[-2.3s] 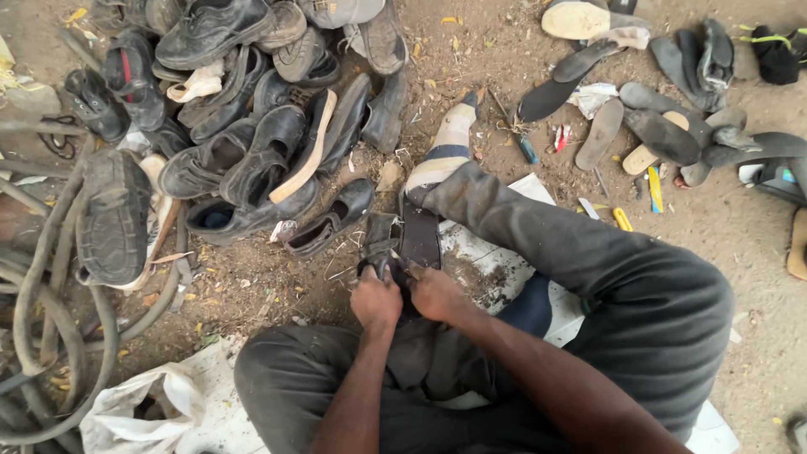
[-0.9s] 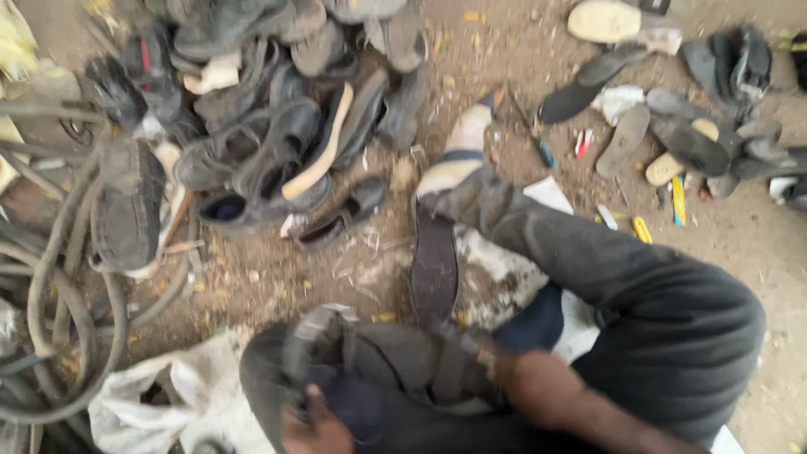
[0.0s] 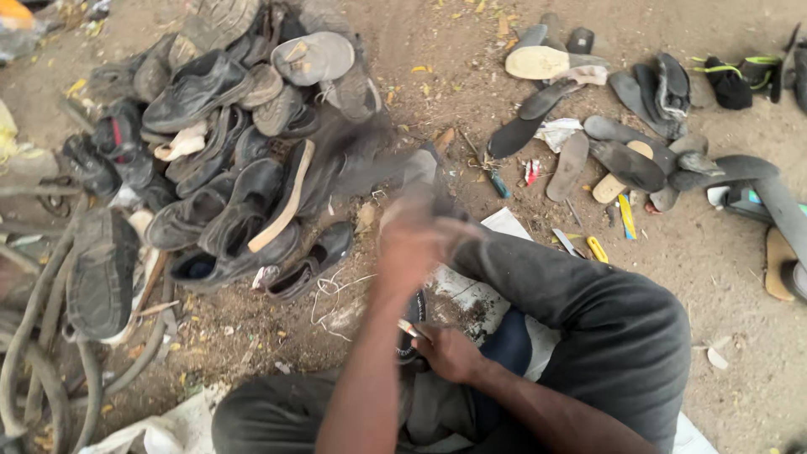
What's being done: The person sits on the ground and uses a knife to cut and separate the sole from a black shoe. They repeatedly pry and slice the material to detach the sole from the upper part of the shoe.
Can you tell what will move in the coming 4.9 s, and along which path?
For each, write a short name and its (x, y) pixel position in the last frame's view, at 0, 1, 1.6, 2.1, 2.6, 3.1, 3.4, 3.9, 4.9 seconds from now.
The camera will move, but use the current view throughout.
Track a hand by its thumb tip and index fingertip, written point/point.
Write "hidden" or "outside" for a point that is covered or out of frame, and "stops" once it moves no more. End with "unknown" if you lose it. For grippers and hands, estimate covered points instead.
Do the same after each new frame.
knife: (411, 329) (411, 284) (423, 290) (404, 287) (400, 290) (377, 283) (370, 345) (437, 306) (407, 346)
blue-black shoe upper: (359, 158) hidden (713, 98) stops
light grey insole: (420, 174) (667, 96) stops
black strap shoe: (311, 261) (311, 261) (373, 265) (379, 264) (385, 262) (381, 264) (374, 265) (403, 271) (396, 285)
left hand: (441, 253)/(424, 218) (314, 309)/(289, 298) (391, 271)/(379, 251) (392, 282)/(375, 265) (384, 277)/(366, 265) (374, 274)/(347, 264) (373, 274)/(341, 259) (413, 288)/(406, 292) (387, 286)/(383, 277)
right hand: (417, 343)/(415, 332) (422, 313)/(429, 293) (441, 318)/(443, 300) (410, 310)/(403, 288) (406, 298)/(403, 299) (389, 319)/(392, 318) (374, 359)/(373, 353) (440, 316)/(444, 318) (405, 361)/(405, 356)

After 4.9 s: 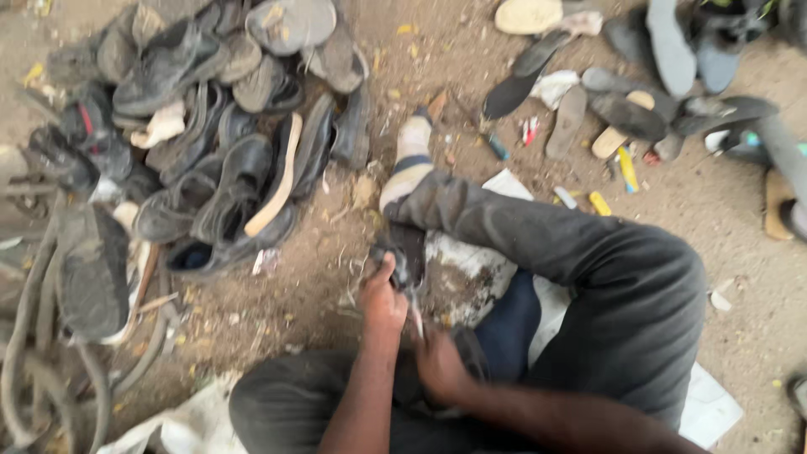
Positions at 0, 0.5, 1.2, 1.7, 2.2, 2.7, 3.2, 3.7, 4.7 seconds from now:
knife: (416, 315) (418, 311) (421, 269) (415, 286) (429, 266) (400, 270) (388, 307) (384, 301) (432, 323)
black strap shoe: (401, 256) (416, 250) (354, 247) (350, 246) (351, 264) (345, 260) (340, 249) (365, 250) (402, 263)
left hand: (392, 258)/(386, 250) (398, 286)/(399, 289) (403, 238)/(393, 245) (384, 226)/(375, 244) (400, 241)/(381, 243) (381, 245)/(371, 242) (357, 238)/(353, 248) (365, 290)/(352, 273) (404, 275)/(409, 273)
right hand: (415, 331)/(414, 325) (422, 327)/(416, 331) (422, 278)/(426, 276) (416, 293)/(418, 283) (419, 270)/(422, 270) (406, 284)/(408, 284) (382, 296)/(383, 285) (400, 323)/(402, 319) (431, 341)/(438, 338)

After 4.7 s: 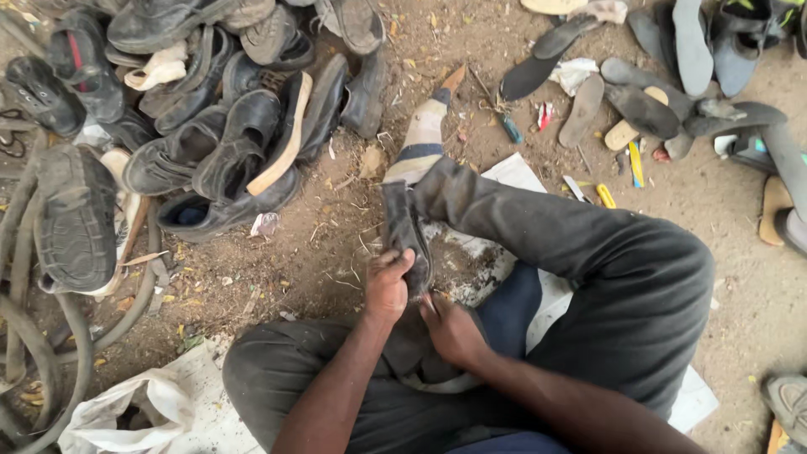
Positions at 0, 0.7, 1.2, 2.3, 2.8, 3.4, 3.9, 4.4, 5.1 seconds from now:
knife: (427, 303) (387, 240) (393, 285) (420, 275) (397, 258) (429, 286) (427, 228) (417, 241) (448, 211)
black strap shoe: (406, 240) (374, 241) (378, 260) (368, 245) (360, 233) outside hidden hidden hidden
brown shoe sole: hidden hidden hidden hidden (388, 249) (388, 249) (290, 324) hidden hidden
black sneaker with cream sole: (282, 135) (282, 135) (282, 135) (282, 135) (282, 135) (282, 135) (282, 135) (288, 119) (389, 233)
black leather shoe: (237, 146) (237, 146) (237, 146) (237, 146) (237, 146) (237, 146) (237, 146) (237, 146) (291, 203)
left hand: (405, 252)/(410, 251) (382, 255)/(362, 260) (380, 281)/(368, 276) (377, 251)/(358, 257) (360, 251)/(354, 266) (517, 158)/(478, 117) (302, 333)/(293, 311) (302, 168)/(285, 156) (371, 240)/(357, 201)
right hand: (426, 321)/(432, 318) (406, 262)/(405, 251) (415, 296)/(416, 294) (437, 292)/(435, 289) (422, 283)/(418, 271) (427, 289)/(429, 283) (443, 260)/(441, 245) (431, 264)/(431, 249) (459, 246)/(459, 219)

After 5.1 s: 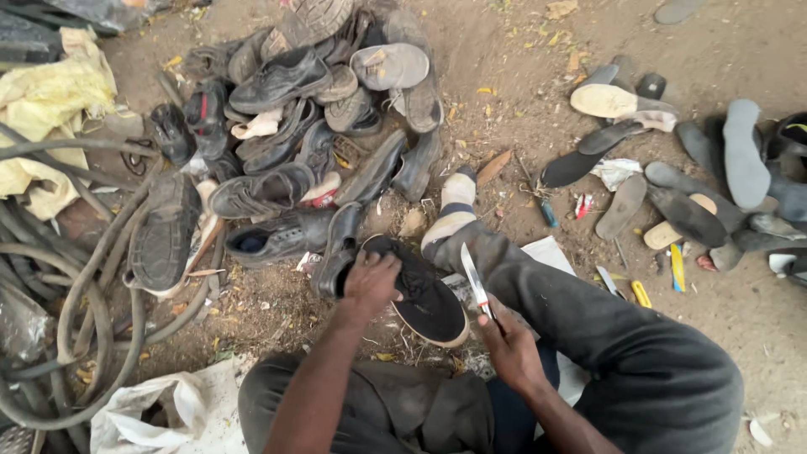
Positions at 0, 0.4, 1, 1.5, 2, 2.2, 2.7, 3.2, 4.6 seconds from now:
knife: (477, 282) (467, 295) (468, 300) (418, 300) (421, 316) (430, 330) (416, 317) (448, 348) (451, 354)
black sneaker with cream sole: (419, 293) (417, 292) (424, 279) (429, 284) (426, 286) (431, 283) (428, 286) (420, 289) (444, 270)
left hand: (402, 296)/(396, 258) (386, 292)/(399, 259) (424, 303)/(406, 267) (410, 315)/(411, 310) (414, 313)/(411, 307) (408, 304)/(407, 299) (407, 305)/(408, 301) (375, 313)/(386, 304) (455, 274)/(452, 271)
right hand: (483, 318)/(487, 292) (476, 334)/(478, 305) (478, 339)/(480, 311) (435, 335)/(438, 311) (437, 360)/(441, 344) (431, 346)/(432, 338) (414, 354)/(414, 346) (455, 382)/(455, 379) (443, 374)/(447, 374)

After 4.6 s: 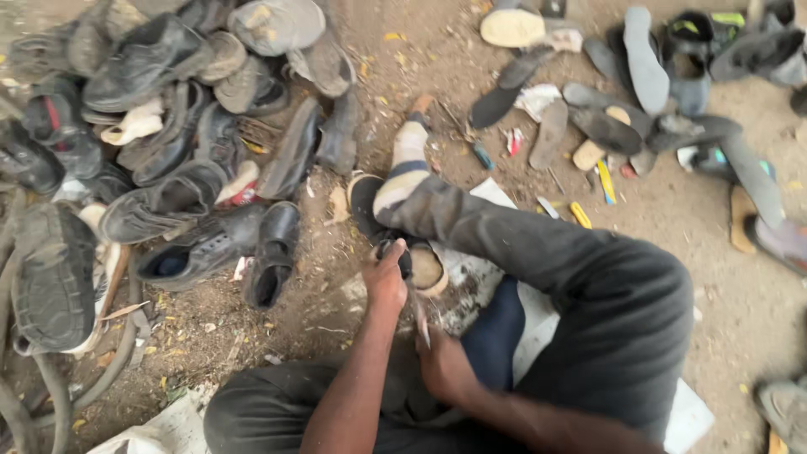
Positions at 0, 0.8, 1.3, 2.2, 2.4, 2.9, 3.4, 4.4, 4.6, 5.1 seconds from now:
knife: (420, 317) (453, 314) (427, 284) (399, 306) (401, 318) (418, 296) (394, 298) (423, 274) (427, 318) (439, 309)
black sneaker with cream sole: (393, 237) (366, 279) (355, 296) (355, 293) (355, 292) (364, 274) (360, 270) (390, 258) (392, 260) (407, 259)
left hand: (405, 238)/(402, 235) (416, 279)/(413, 273) (391, 251)/(387, 257) (328, 263)/(330, 252) (325, 254)/(332, 245) (398, 267)/(384, 274) (372, 267)/(369, 282) (408, 260)/(403, 281) (398, 266)/(402, 290) (404, 271)/(409, 273)
right hand: (416, 338)/(421, 337) (458, 329)/(462, 325) (431, 301)/(439, 298) (406, 337)/(409, 333) (411, 345)/(414, 337) (413, 305)/(417, 295) (404, 335)/(408, 329) (426, 306)/(434, 299) (442, 337)/(446, 315) (438, 339)/(439, 326)

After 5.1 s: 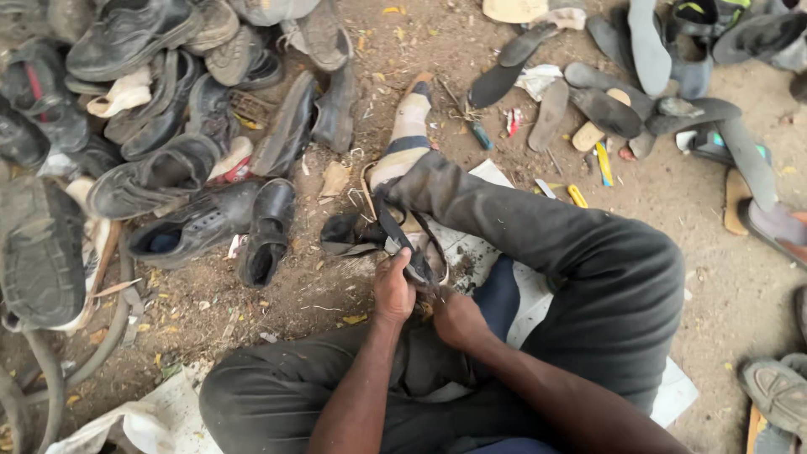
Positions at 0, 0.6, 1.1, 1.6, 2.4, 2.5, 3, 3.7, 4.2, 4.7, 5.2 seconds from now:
knife: (435, 290) (424, 303) (430, 291) (404, 270) (387, 236) (377, 225) (398, 245) (384, 270) (404, 291) (476, 311) (436, 283)
black sneaker with cream sole: (403, 240) (393, 240) (377, 247) (388, 249) (383, 260) (387, 263) (385, 257) (389, 267) (384, 308) (390, 389) (390, 243)
left hand: (400, 252)/(405, 254) (386, 255)/(392, 242) (350, 275)/(314, 257) (364, 217)/(352, 224) (359, 228)/(351, 232) (359, 230)/(349, 236) (347, 240)/(344, 254) (353, 273)/(349, 286) (358, 310)/(359, 326) (369, 371)/(368, 379) (391, 228)/(355, 214)
right hand: (433, 320)/(435, 307) (418, 314)/(421, 325) (426, 309)/(424, 296) (420, 293)/(419, 283) (394, 257)/(393, 243) (383, 248)/(383, 234) (413, 268)/(408, 254) (399, 293)/(392, 273) (428, 305)/(412, 286) (487, 323)/(459, 300) (442, 292)/(444, 288)

